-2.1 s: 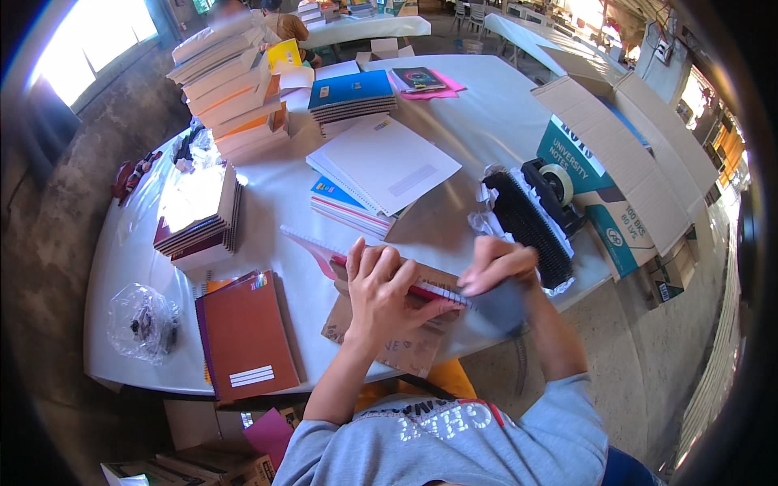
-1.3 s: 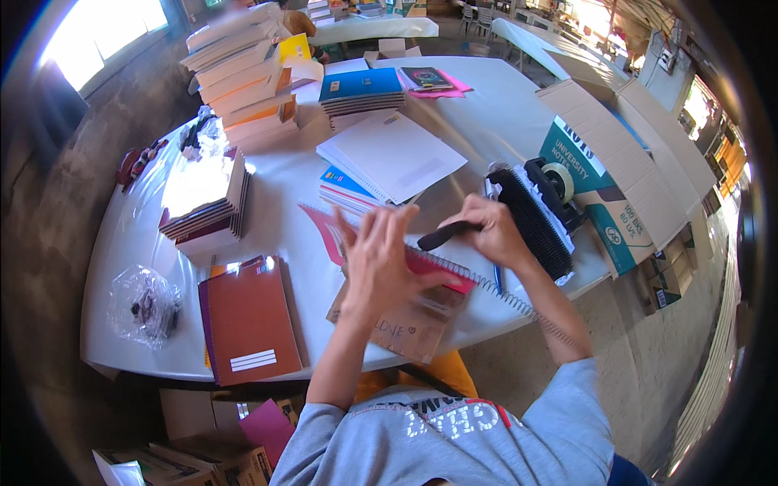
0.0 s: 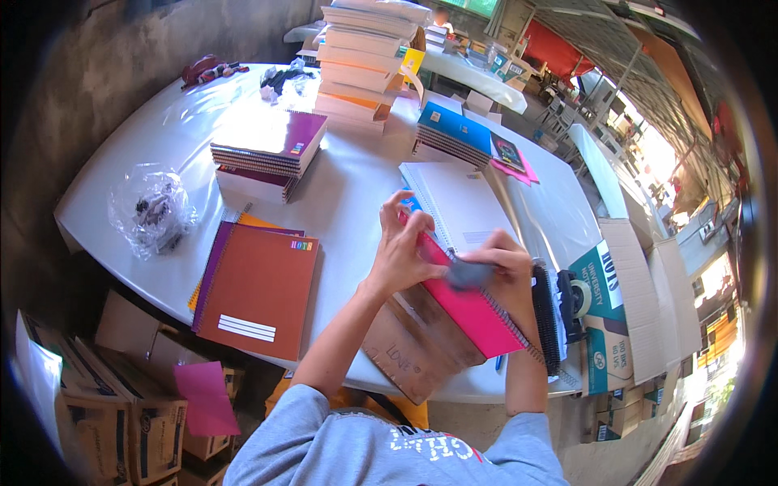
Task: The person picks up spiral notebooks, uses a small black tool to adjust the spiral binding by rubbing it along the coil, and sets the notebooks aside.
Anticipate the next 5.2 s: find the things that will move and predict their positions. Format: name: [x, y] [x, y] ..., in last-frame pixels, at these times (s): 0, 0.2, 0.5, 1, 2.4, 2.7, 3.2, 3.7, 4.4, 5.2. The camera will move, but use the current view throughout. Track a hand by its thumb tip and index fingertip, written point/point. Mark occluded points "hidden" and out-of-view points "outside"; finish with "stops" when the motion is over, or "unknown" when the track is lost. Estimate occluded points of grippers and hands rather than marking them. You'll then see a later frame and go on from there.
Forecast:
pink spiral notebook: [456, 298] [462, 294] [454, 292] [446, 300] [470, 286] [467, 288] [447, 288] [387, 291] [386, 323] [444, 322]
small black rubbing tool: [469, 275] [486, 254] [449, 241] [429, 227] hidden hidden [475, 213] stops
left hand: [451, 274]/[427, 225] [452, 270]/[418, 203] [440, 269]/[404, 208] [431, 281]/[397, 218] [406, 191]/[417, 193] [399, 192]/[409, 201] [391, 190]/[399, 182] [309, 188]/[315, 188] [324, 207]/[329, 218] [372, 237]/[385, 224]
right hand: [478, 267]/[471, 262] [478, 256]/[474, 239] [457, 253]/[443, 237] [436, 240]/[426, 224] [537, 272]/[541, 254] [533, 282]/[537, 274] [511, 304]/[519, 287] [461, 314]/[463, 289] [460, 361]/[472, 337] [514, 346]/[527, 327]

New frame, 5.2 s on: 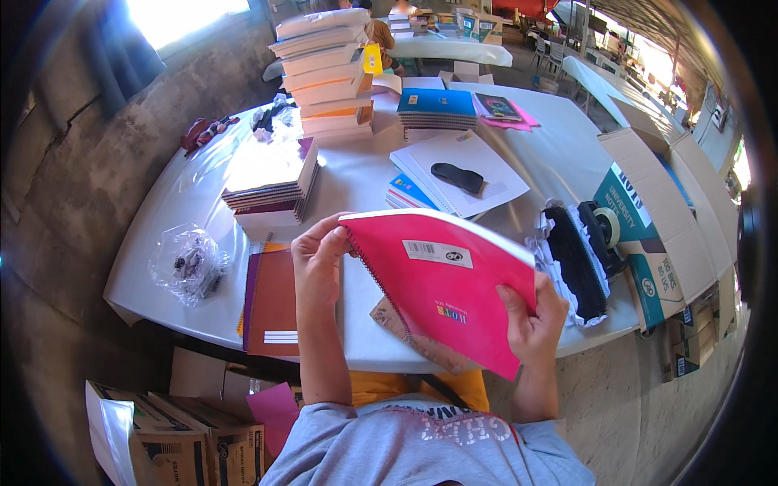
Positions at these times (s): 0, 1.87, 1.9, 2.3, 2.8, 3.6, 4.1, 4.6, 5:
pink spiral notebook: [445, 286] [286, 295] stops
white unbound notebook: [459, 174] [455, 181] [455, 182] [454, 188] [463, 184] [474, 179] [481, 127] [484, 105] [437, 196]
left hand: [340, 229]/[352, 214] [436, 204]/[416, 190] [436, 203]/[414, 191] [446, 211]/[424, 191] [457, 228]/[432, 189] [453, 240]/[433, 189] [451, 234]/[431, 190] [429, 157]/[403, 143] [336, 232]/[332, 210]
right hand: [502, 288]/[510, 266] [495, 163]/[502, 169] [491, 162]/[498, 169] [479, 171]/[489, 170] [495, 171]/[508, 162] [504, 166]/[515, 156] [499, 112]/[500, 105] [535, 112]/[538, 110] [467, 284]/[488, 252]

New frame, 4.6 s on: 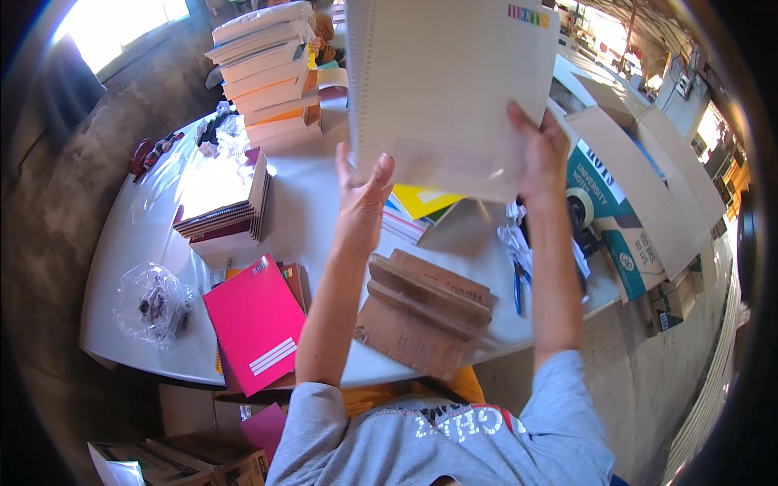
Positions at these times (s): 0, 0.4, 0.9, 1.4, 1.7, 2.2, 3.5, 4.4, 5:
white unbound notebook: [447, 95] [406, 208] [401, 326] [428, 298] [419, 318] [429, 252] [420, 246] [423, 255] [425, 252]
brown cardboard stand: [423, 311] [423, 311] [423, 311] [431, 299] [448, 302] stops
left hand: [393, 162]/[360, 146] [299, 262]/[290, 233] [334, 313]/[321, 308] [388, 316]/[381, 299] [382, 319]/[367, 307] [365, 321]/[364, 301] [364, 283]/[349, 271] [318, 228]/[336, 221] [326, 250]/[343, 218]
right hand: [509, 102]/[511, 98] [450, 300]/[469, 261] [465, 348]/[476, 322] [476, 323]/[476, 306] [461, 338]/[472, 329] [493, 296]/[504, 268] [494, 269]/[504, 226] [490, 272]/[535, 224] [464, 288]/[475, 249]

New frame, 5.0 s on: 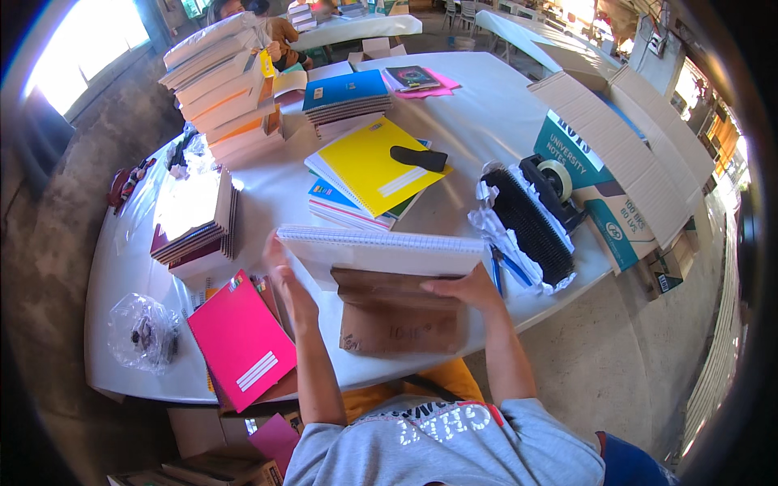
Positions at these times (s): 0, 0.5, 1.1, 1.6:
white unbound notebook: [382, 253] [363, 249] [374, 250] [371, 256]
loose black spiral coil: hidden hidden [515, 149] [492, 237]
left hand: [279, 266]/[297, 230] [485, 257]/[439, 237] [482, 256]/[447, 244] [476, 260]/[445, 246]
right hand: [427, 285]/[435, 241] [495, 211]/[503, 187] [534, 169]/[525, 147] [507, 242]/[496, 227]

